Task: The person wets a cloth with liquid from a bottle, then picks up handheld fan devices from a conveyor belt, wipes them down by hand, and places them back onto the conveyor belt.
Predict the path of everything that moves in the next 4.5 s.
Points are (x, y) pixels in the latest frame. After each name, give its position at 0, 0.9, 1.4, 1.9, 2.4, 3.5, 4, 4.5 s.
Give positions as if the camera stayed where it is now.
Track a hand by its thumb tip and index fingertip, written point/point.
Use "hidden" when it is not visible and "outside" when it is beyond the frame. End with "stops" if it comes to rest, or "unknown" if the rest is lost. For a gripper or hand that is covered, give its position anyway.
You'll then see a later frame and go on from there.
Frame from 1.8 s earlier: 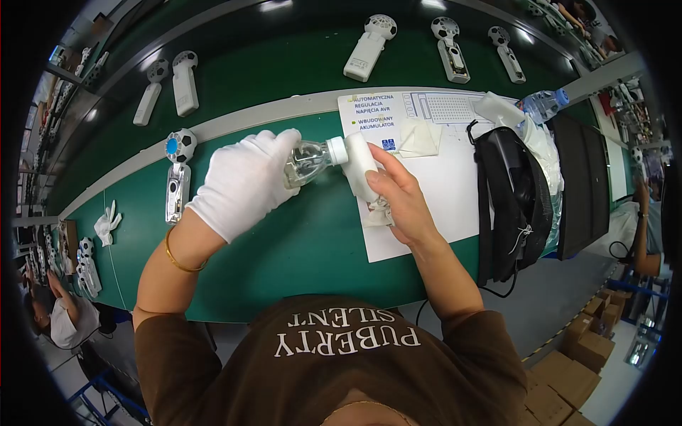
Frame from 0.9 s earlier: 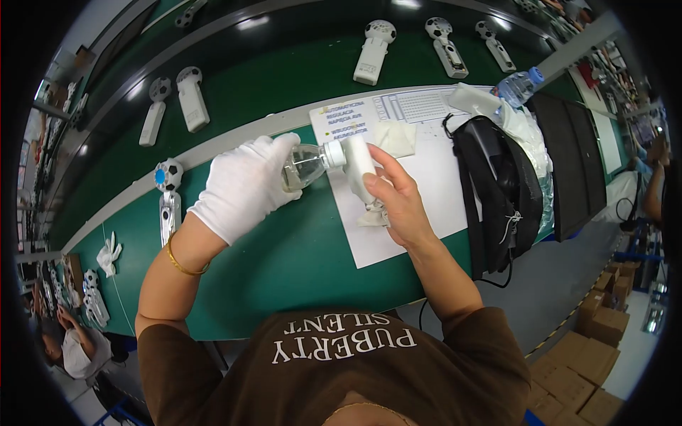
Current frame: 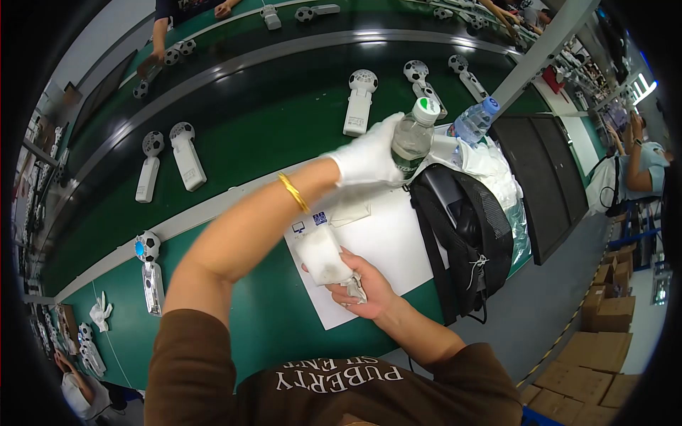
white rectangular sponge pad: (323, 257) (315, 246) (305, 258) stops
small crumpled white cloth: (353, 288) (349, 272) (350, 274) (277, 245) (193, 203) hidden hidden (218, 280)
white soccer-ball handheld fan: (360, 101) (322, 105) (192, 233) (204, 265) (208, 275) (173, 152) (206, 147) (206, 147)
white soccer-ball handheld fan: (186, 155) (186, 155) (186, 155) (186, 155) (186, 155) (300, 101) (203, 149) (145, 261)
left hand: (407, 176)/(402, 119) (309, 134)/(327, 116) (205, 245)/(198, 225) (208, 270)/(196, 251) (180, 259)/(216, 262) (174, 176)/(161, 160) (187, 213)/(178, 180) (191, 258)/(185, 249)
right hand: (341, 252)/(319, 243) (331, 236)/(306, 238) (343, 247)/(342, 234) (155, 245)/(144, 239) (168, 196)/(157, 204) (308, 128)/(330, 113) (238, 172)/(244, 173) (191, 256)/(191, 242)

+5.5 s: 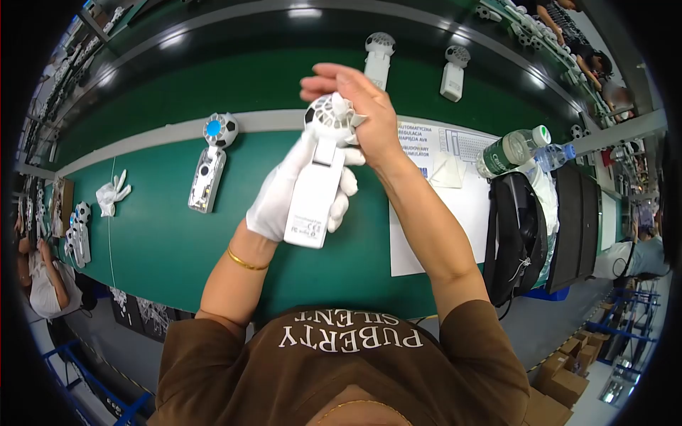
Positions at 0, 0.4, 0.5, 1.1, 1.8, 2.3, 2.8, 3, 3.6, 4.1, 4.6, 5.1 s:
small crumpled white cloth: (343, 111) (329, 111) (335, 101) (430, 111) (442, 105) (377, 160) (363, 166) (380, 174) (339, 214) (352, 179) (358, 96) (371, 88)
white soccer-ball handheld fan: (377, 61) (377, 61) (377, 61) (377, 61) (448, 48) (281, 65) (255, 83) (194, 66) (244, 47) (310, 80) (389, 42) (559, 112)
white soccer-ball handheld fan: (320, 176) (320, 186) (326, 181) (297, 38) (327, 36) stops
left hand: (308, 131)/(358, 160) (304, 126)/(353, 162) (306, 124)/(357, 161) (305, 63)/(287, 50) (326, 91)/(311, 70) (358, 117)/(349, 94) (347, 117)/(347, 100) (311, 100)/(338, 85) (254, 86)/(331, 93) (294, 80)/(335, 85) (276, 83)/(297, 71) (233, 128)/(215, 99)
right hand: (339, 76)/(316, 70) (331, 74)/(314, 70) (337, 66)/(320, 64) (431, 82)/(440, 82) (419, 78)/(431, 75) (348, 161)/(358, 105) (340, 158)/(356, 108) (356, 159)/(365, 127) (309, 204)/(317, 165) (328, 142)/(327, 133) (356, 60)/(343, 68) (375, 64)/(366, 63)

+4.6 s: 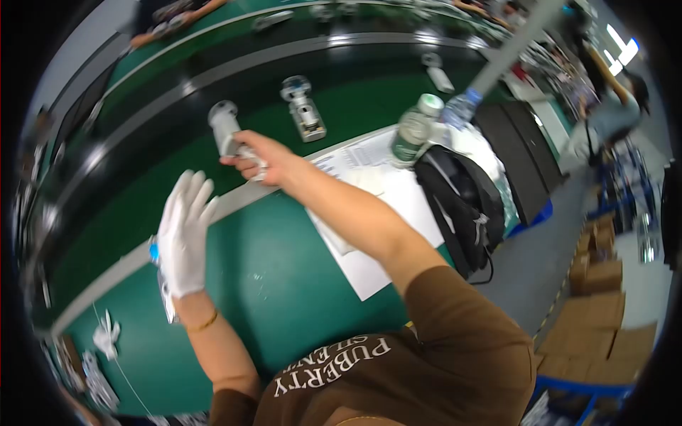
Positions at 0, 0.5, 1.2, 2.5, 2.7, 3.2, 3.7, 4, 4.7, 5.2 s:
small crumpled white cloth: (254, 163) (263, 148) (275, 226) (248, 226) (244, 226) hidden hidden hidden (264, 188) (222, 232)
white soccer-ball handheld fan: (225, 130) (399, 74) stops
white soccer-ball handheld fan: (163, 279) (170, 278) (188, 254) (257, 270) (266, 267) (273, 270) (273, 281) (279, 278) (237, 269) (238, 281)
left hand: (174, 201)/(189, 176) (167, 246)/(143, 227) (203, 256)/(194, 240) (268, 259)/(260, 249) (279, 268)/(268, 254) (279, 269)/(272, 258) (230, 243)/(264, 249) (234, 241)/(276, 250) (216, 234)/(266, 240) (219, 238)/(259, 246)
right hand: (236, 134)/(231, 145) (255, 126)/(249, 129) (248, 188)/(234, 197) (229, 236)/(230, 230) (227, 223)/(221, 226) (235, 237)/(231, 242) (228, 204)/(212, 191) (221, 208)/(207, 206) (252, 150)/(235, 147) (205, 210)/(196, 201)

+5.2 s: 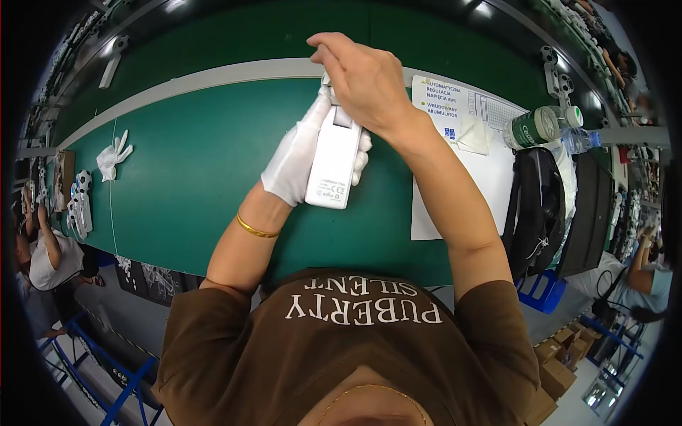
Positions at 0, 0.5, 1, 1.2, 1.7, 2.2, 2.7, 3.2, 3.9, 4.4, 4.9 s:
small crumpled white cloth: (328, 85) (344, 116) (380, 67) (407, 91) (305, 138) (299, 142) (300, 140) (311, 133) (378, 102) (298, 72) (380, 29)
white soccer-ball handheld fan: (337, 141) (316, 114) (328, 118) (300, 54) outside outside stops
white soccer-ball handheld fan: (113, 61) (113, 61) (113, 61) (113, 61) (113, 61) (145, 31) (156, 30) (159, 6) (299, 61) (316, 100) (333, 100)
left hand: (320, 90)/(362, 122) (295, 79)/(346, 94) (330, 78)/(367, 98) (332, 38)/(341, 51) outside (147, 43)/(128, 47) (157, 42)/(148, 42) (150, 39)/(175, 12) (333, 98)/(318, 84) (344, 116)/(334, 103) (340, 85)/(372, 116)
right hand: (326, 51)/(317, 39) (337, 80)/(316, 67) (394, 31)/(380, 13) (409, 57)/(394, 46) (293, 144)/(289, 131) (296, 139)/(288, 131) (298, 136)/(291, 130) (305, 132)/(296, 128) (392, 61)/(368, 57) (305, 47)/(301, 45) (379, 13)/(344, 2)

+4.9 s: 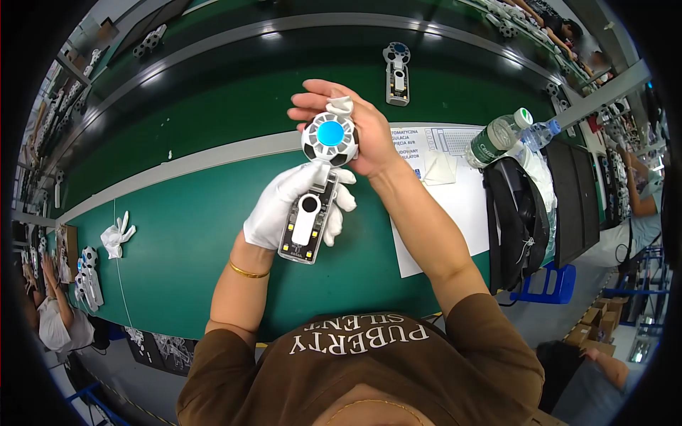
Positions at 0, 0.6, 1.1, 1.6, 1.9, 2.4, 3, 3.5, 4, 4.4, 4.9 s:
small crumpled white cloth: (340, 106) (335, 112) (337, 121) (340, 130) (341, 136) (335, 185) (330, 234) (326, 234) stops
white soccer-ball handheld fan: (315, 187) (316, 188) (322, 195) (376, 210) (496, 251) (539, 287) (301, 75) (435, 74) stops
left hand: (317, 164)/(348, 184) (302, 153)/(342, 184) (300, 150)/(343, 175) (341, 174)/(344, 187) (354, 185)/(354, 189) (372, 180)/(376, 189) (269, 87)/(264, 71) (276, 144)/(274, 130) (261, 149)/(268, 139) stops
right hand: (336, 93)/(307, 88) (331, 105)/(304, 101) (319, 124)/(303, 110) (330, 135)/(312, 120) (353, 117)/(334, 114) (388, 127)/(376, 120) (322, 211)/(314, 215) (310, 235)/(309, 234) (312, 233)/(308, 229) stops

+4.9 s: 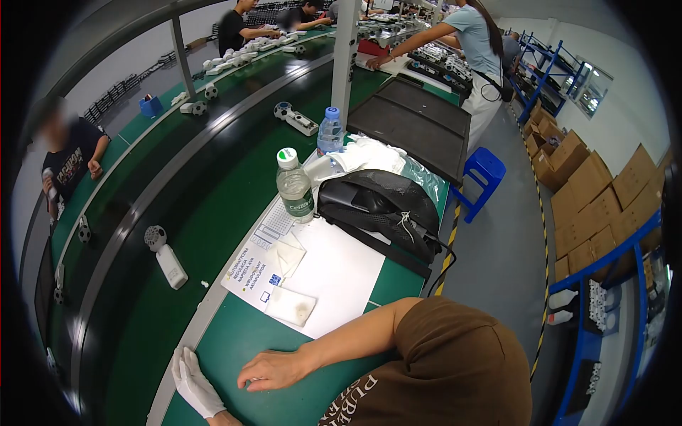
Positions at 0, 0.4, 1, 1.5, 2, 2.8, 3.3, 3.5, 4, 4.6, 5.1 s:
small crumpled white cloth: (259, 383) (259, 383) (260, 383) hidden hidden hidden hidden hidden (515, 215) (536, 252) (501, 281)
right hand: (253, 389)/(246, 386) (254, 386)/(246, 385) (249, 386)/(241, 387) (255, 386)/(250, 386) (256, 387)/(252, 388) (258, 387)/(253, 387) (255, 388)/(251, 387) (258, 390)/(253, 390) (523, 203)/(532, 199) (544, 249)/(553, 243) (507, 272)/(506, 267)

